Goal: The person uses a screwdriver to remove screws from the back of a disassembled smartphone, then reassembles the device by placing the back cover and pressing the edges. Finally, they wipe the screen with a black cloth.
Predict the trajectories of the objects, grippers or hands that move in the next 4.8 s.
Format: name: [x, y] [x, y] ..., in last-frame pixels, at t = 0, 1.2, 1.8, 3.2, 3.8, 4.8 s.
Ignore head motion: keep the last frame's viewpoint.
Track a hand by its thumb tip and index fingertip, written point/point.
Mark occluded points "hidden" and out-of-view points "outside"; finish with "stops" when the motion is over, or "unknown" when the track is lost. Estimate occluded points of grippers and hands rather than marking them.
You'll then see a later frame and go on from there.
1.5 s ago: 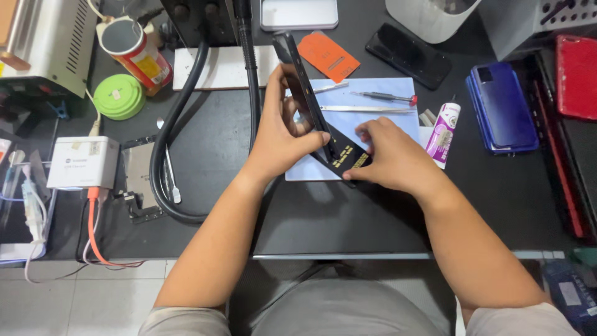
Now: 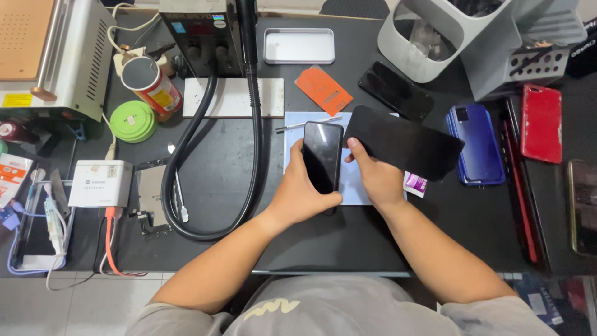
thin black cloth sheet: [404, 143] [388, 151] [392, 144] [390, 149] [392, 156] [385, 155]
left hand: [337, 194]/[304, 138] [346, 196]/[302, 144] [347, 189]/[307, 146] [340, 198]/[304, 151] [351, 190]/[312, 151] [349, 189]/[305, 152]
right hand: [351, 142]/[352, 141] [352, 134]/[357, 131] [348, 140]/[350, 135] [351, 145]/[351, 143] [348, 144]/[350, 140] [339, 141]/[344, 134]

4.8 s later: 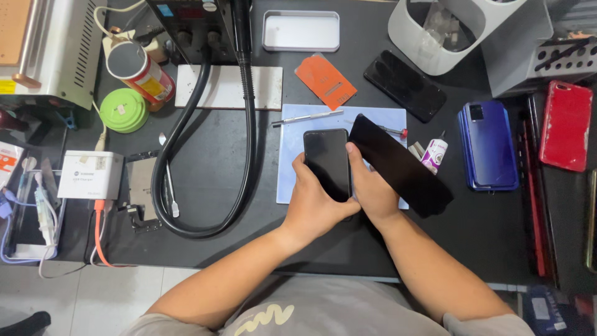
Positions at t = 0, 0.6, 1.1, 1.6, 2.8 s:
black smartphone: [328, 166] [328, 167] [326, 167] [328, 169] [316, 165]
thin black cloth sheet: [400, 165] [390, 171] [391, 169] [397, 166] [394, 151]
left hand: [356, 198]/[310, 153] [361, 199]/[310, 154] [354, 201]/[309, 155] [354, 202]/[309, 154] [297, 171]/[320, 138]
right hand: [348, 146]/[354, 137] [351, 146]/[359, 150] [350, 148]/[358, 155] [355, 147]/[359, 151] [351, 178]/[338, 172]

